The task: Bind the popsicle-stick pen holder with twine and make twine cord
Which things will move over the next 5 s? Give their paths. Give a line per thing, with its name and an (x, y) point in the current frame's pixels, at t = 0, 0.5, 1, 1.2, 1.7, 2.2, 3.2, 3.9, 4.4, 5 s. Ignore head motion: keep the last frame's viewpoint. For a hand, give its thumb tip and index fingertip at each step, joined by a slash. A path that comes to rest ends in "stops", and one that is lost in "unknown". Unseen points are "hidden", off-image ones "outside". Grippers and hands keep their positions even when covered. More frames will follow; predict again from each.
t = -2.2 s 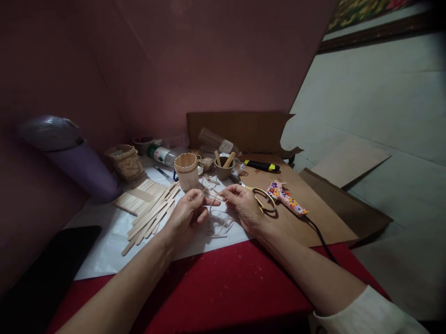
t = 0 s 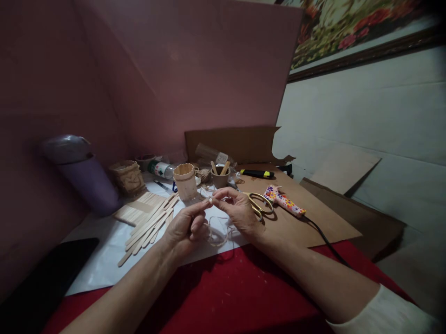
left hand: (208, 201)/(210, 208) (207, 201)/(211, 210) (214, 211)/(221, 216) (213, 212)/(220, 215) (217, 214)/(224, 215) (208, 205)/(207, 212) (215, 207)/(205, 207) (220, 205)/(216, 211) (216, 201)/(212, 208) (207, 197)/(204, 205)
right hand: (212, 199)/(215, 202) (211, 201)/(215, 203) (214, 200)/(214, 203) (218, 206)/(211, 207) (219, 204)/(215, 205) (221, 203)/(216, 205) (224, 192)/(222, 196) (224, 191)/(222, 193) (219, 201)/(213, 197) (216, 206)/(215, 208)

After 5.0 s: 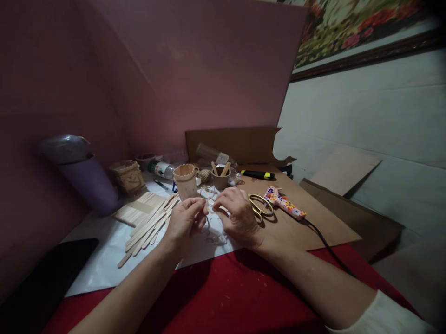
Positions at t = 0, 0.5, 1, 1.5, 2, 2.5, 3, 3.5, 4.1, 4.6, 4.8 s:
beige twine strands: (210, 212) (210, 209) (210, 207) (209, 209) (207, 211) (207, 207) (212, 205) (217, 204) (215, 209) (211, 209) (225, 209)
left hand: (208, 200)/(205, 208) (213, 201)/(209, 209) (215, 206)/(209, 213) (213, 203)/(209, 213) (206, 197)/(200, 206) (209, 198)/(208, 202) (213, 200)/(212, 208) (215, 216)/(213, 205) (208, 211)/(205, 204) (204, 198)/(205, 195) (221, 215)/(221, 209)
right hand: (216, 208)/(215, 210) (213, 208)/(209, 207) (213, 206)/(212, 209) (213, 210)/(213, 214) (215, 208)/(215, 212) (211, 209)/(208, 209) (212, 199)/(214, 207) (220, 192)/(218, 192) (225, 194)/(219, 191) (231, 196)/(224, 195) (225, 192)/(224, 189)

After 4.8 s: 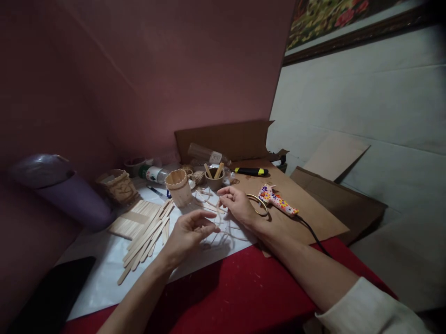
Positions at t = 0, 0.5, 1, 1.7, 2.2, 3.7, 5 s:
beige twine strands: (220, 216) (210, 215) (213, 213) (208, 207) (215, 220) (206, 213) (207, 215)
left hand: (216, 225)/(216, 217) (204, 215)/(206, 210) (208, 219)/(207, 218) (200, 211)/(196, 211) (209, 220)/(206, 217) (195, 211)/(198, 204) (206, 215)/(206, 215)
right hand: (220, 197)/(218, 194) (222, 190)/(220, 189) (219, 195)/(216, 195) (215, 203)/(213, 202) (226, 188)/(226, 187) (214, 206)/(211, 210) (217, 209)/(205, 203)

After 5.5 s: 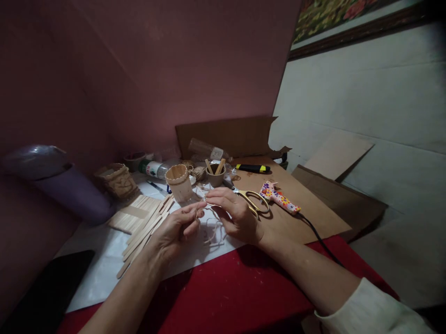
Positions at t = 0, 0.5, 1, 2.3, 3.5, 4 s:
beige twine strands: (208, 212) (204, 209) (200, 209) (203, 209) (218, 213) (216, 212)
left hand: (201, 211)/(205, 205) (188, 202)/(188, 195) (194, 199)/(196, 194) (190, 196)/(206, 197) (200, 208)/(201, 212) (216, 219)/(217, 216)
right hand: (217, 209)/(203, 204) (217, 196)/(220, 204) (202, 215)/(200, 212) (203, 205)/(204, 209) (231, 178)/(235, 182) (227, 182)/(231, 185)

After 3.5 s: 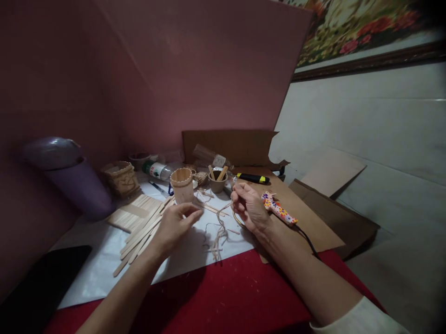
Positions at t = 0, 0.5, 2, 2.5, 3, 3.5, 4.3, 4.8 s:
beige twine strands: (220, 217) (219, 216) (221, 220) (220, 220) (213, 214) (214, 218) (208, 216) (206, 219)
left hand: (203, 211)/(203, 215) (219, 223)/(219, 221) (188, 202)/(188, 196) (197, 204)/(198, 202) (212, 215)/(210, 223) (217, 219)/(214, 231) (206, 210)/(206, 213) (206, 209)/(201, 224)
right hand: (235, 185)/(238, 189) (232, 188)/(235, 191) (237, 186)/(240, 192) (227, 193)/(230, 198) (217, 203)/(218, 208) (213, 204)/(214, 209) (208, 213)/(213, 221) (206, 220)/(211, 224)

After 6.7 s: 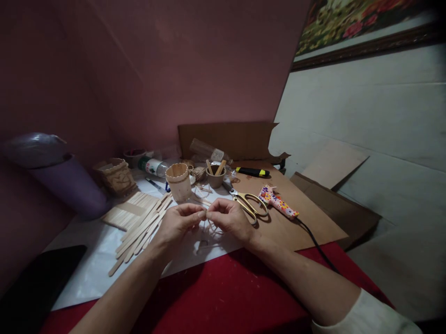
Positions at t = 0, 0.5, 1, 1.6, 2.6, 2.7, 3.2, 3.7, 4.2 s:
left hand: (208, 212)/(204, 213) (208, 212)/(206, 214) (208, 211)/(203, 215) (209, 215)/(204, 218) (204, 209)/(200, 213) (203, 210)/(199, 212) (197, 206)/(195, 200) (199, 206)/(194, 203) (201, 207)/(201, 204)
right hand: (206, 214)/(211, 216) (208, 212)/(212, 216) (206, 209)/(210, 215) (211, 206)/(215, 210) (204, 216)/(207, 220) (205, 216)/(207, 219) (208, 213)/(211, 215) stops

